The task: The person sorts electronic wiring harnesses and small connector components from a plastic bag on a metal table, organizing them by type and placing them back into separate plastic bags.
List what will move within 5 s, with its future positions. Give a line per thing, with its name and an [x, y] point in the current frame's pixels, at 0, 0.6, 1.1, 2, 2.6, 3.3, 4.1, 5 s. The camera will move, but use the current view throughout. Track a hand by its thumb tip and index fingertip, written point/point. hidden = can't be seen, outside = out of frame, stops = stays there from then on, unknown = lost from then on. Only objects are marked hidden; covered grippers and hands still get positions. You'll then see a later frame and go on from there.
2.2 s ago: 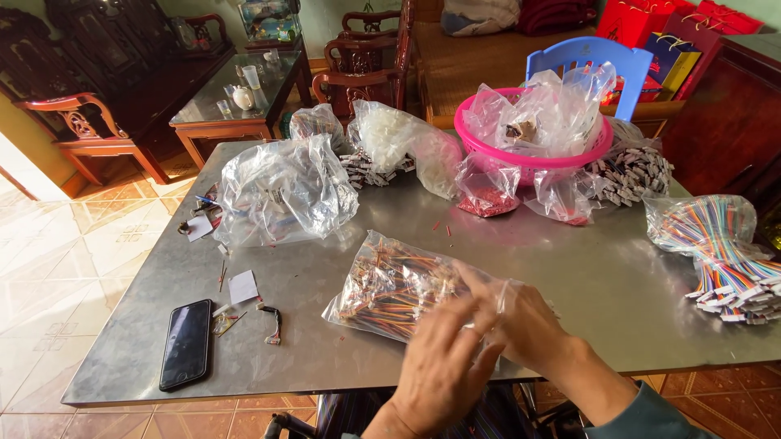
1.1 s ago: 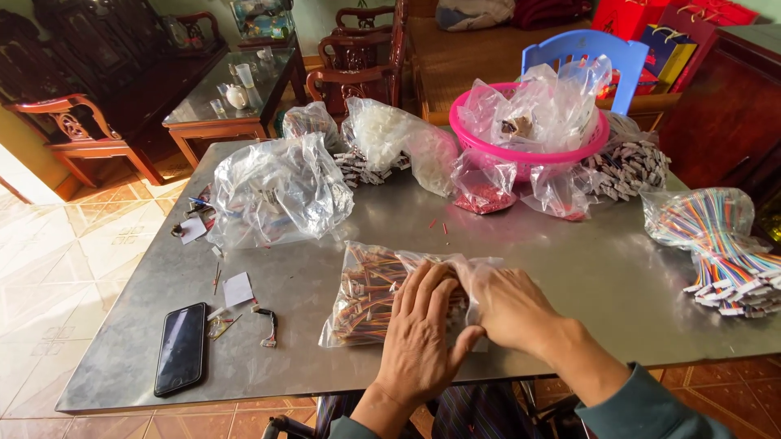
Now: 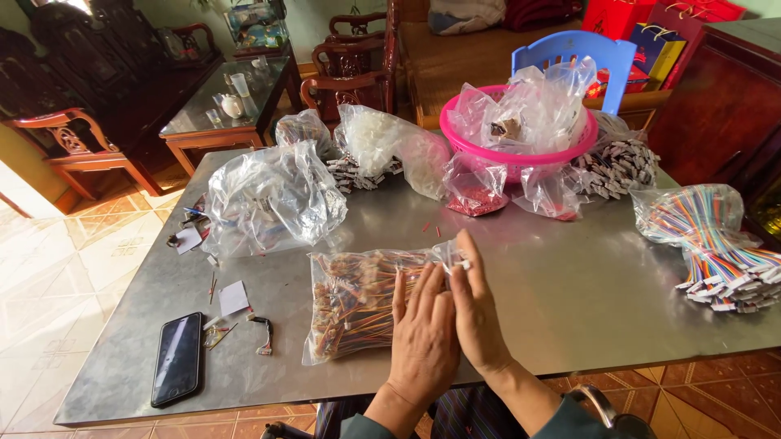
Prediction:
clear zip bag of orange wire harnesses: [378, 301] [416, 245] [418, 258] [392, 191] [389, 252] [393, 265] [381, 266] [397, 278]
left hand: [453, 312]/[456, 285] [345, 221]/[360, 215] [430, 330]/[379, 250] [384, 289]/[350, 246] [406, 317]/[366, 265] [396, 311]/[376, 249] [401, 309]/[379, 269] [388, 288]/[385, 281]
right hand: [458, 266]/[465, 231] [465, 204]/[460, 204] [443, 198]/[447, 204] [392, 120]/[385, 122] [380, 183]/[375, 197] [370, 223]/[368, 214] [393, 263]/[401, 249] [412, 212]/[425, 222]

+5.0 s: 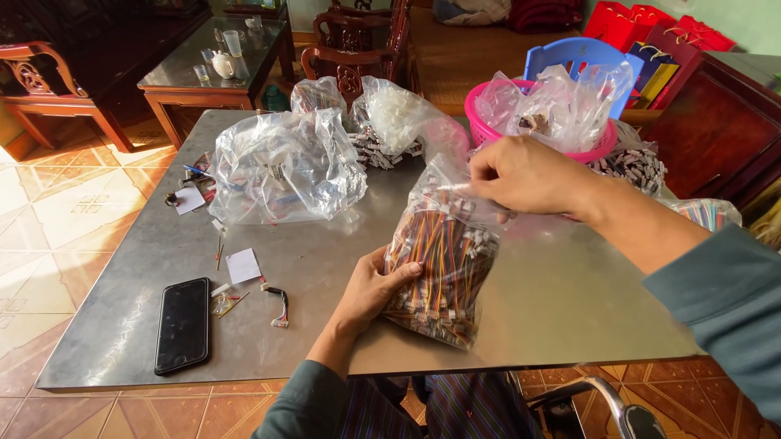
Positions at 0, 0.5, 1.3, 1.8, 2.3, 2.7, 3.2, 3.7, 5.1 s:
clear zip bag of orange wire harnesses: [445, 259] [447, 266] [459, 256] [460, 264] [448, 268] [445, 279] [449, 277] [454, 279] [471, 278]
left hand: [438, 268]/[426, 261] [426, 264]/[416, 243] [415, 261]/[385, 229] [415, 260]/[400, 232] [406, 261]/[401, 239] [388, 250]/[396, 247] [390, 250]/[397, 256] [398, 264]/[417, 256] [389, 260]/[401, 248]
right hand: [470, 193]/[483, 204] [473, 229]/[476, 244] [544, 282]/[518, 278] [517, 289]/[487, 265] [467, 282]/[459, 260] [466, 289]/[456, 262] [452, 286]/[438, 249] [442, 298]/[415, 268] [512, 285]/[502, 271]

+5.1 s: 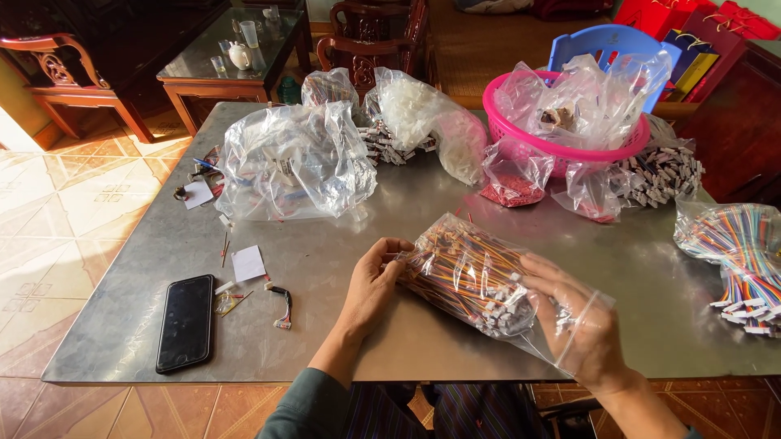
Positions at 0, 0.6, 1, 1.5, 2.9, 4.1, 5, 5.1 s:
clear zip bag of orange wire harnesses: [486, 285] [468, 271] [456, 263] [454, 255] [453, 256] [459, 259] [478, 267] [478, 268]
left hand: [399, 262]/[413, 250] [390, 260]/[400, 246] [389, 259]/[387, 227] [399, 259]/[394, 226] [396, 259]/[400, 238] [393, 253]/[392, 234] [429, 296]/[423, 225] [426, 295]/[420, 228]
right hand: [531, 294]/[521, 280] [506, 280]/[499, 270] [476, 274]/[470, 266] [467, 251]/[450, 238] [441, 270]/[419, 251] [452, 252]/[467, 261] [549, 293]/[538, 285] [575, 275]/[594, 269]

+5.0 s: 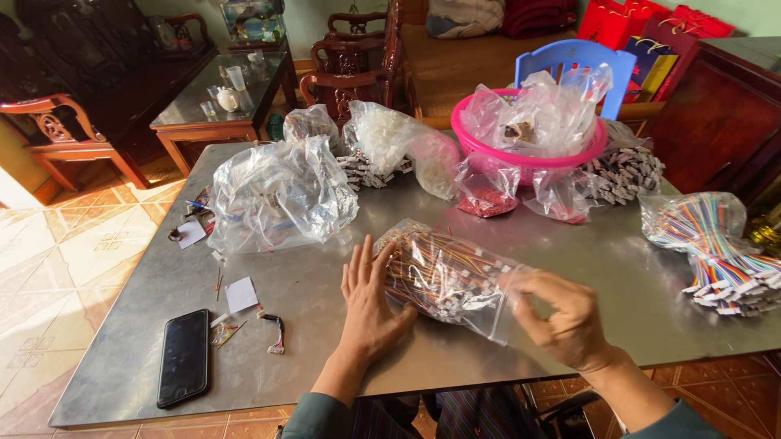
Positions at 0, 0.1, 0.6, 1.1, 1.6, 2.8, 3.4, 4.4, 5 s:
clear zip bag of orange wire harnesses: [449, 278] [452, 280] [450, 225] [423, 261] [410, 269] [387, 253] [408, 255] [416, 258] [418, 260]
left hand: [409, 311]/[397, 244] [406, 310]/[396, 247] [414, 288]/[394, 249] [430, 300]/[422, 275] [374, 262]/[394, 253] [402, 293]/[378, 229] [418, 330]/[388, 214] [421, 314]/[401, 228] [418, 315]/[401, 225]
right hand: [512, 295]/[502, 289] [536, 277]/[552, 270] [511, 173]/[504, 218] [464, 174]/[468, 195] [401, 282]/[414, 235] [420, 257]/[421, 214] [430, 256]/[422, 256] [439, 207]/[436, 204] [426, 220]/[430, 225]

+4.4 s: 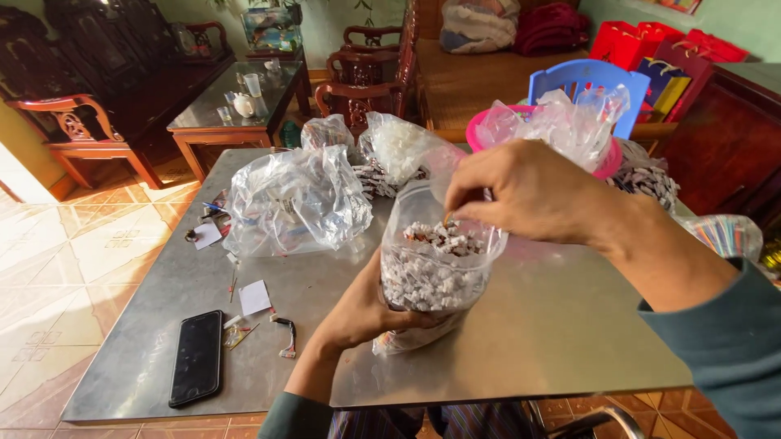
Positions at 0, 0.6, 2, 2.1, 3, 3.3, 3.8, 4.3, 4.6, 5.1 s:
single orange wire harness: [448, 221] hidden [456, 223] [453, 223] [444, 212] [433, 219] [425, 230] [406, 264] hidden hidden
left hand: [437, 325]/[418, 238] [434, 326]/[417, 235] [432, 325]/[418, 235] [431, 326]/[418, 235] [412, 304]/[399, 229] [408, 290]/[396, 227] [413, 294]/[387, 226] [427, 315]/[393, 224] [426, 309]/[391, 224] [428, 292]/[407, 238]
right hand: [458, 219]/[455, 216] [443, 231]/[446, 236] [461, 223]/[461, 220] [453, 209]/[451, 214] [471, 160]/[464, 157] [454, 181]/[446, 178] [452, 193]/[435, 192] [421, 220]/[401, 224] [399, 272]/[397, 270] [403, 237]/[422, 246]

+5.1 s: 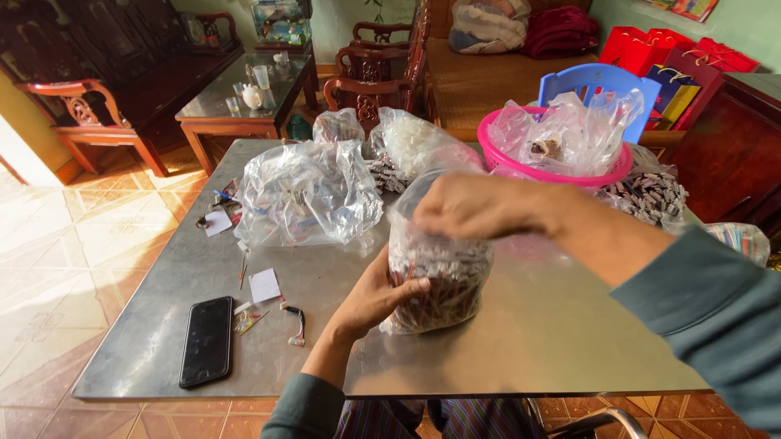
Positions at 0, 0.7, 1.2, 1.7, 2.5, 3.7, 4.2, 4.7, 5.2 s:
clear zip bag of orange wire harnesses: [439, 263] [455, 255] [436, 305] [445, 304] [442, 306] [450, 302] [434, 260] [418, 250] [414, 247]
left hand: [443, 284]/[423, 231] [340, 240]/[397, 249] [401, 270]/[393, 238] [399, 262]/[393, 233] [401, 262]/[396, 237] [410, 267]/[391, 233] [394, 250]/[398, 250] [375, 243]/[378, 243] [371, 243]/[377, 245]
right hand: [422, 228]/[440, 239] [491, 163]/[496, 179] [486, 316]/[481, 285] [503, 299]/[495, 293] [480, 305]/[454, 283] [481, 298]/[470, 302] [438, 244]/[443, 244] [434, 223]/[416, 212] [430, 224]/[421, 200]

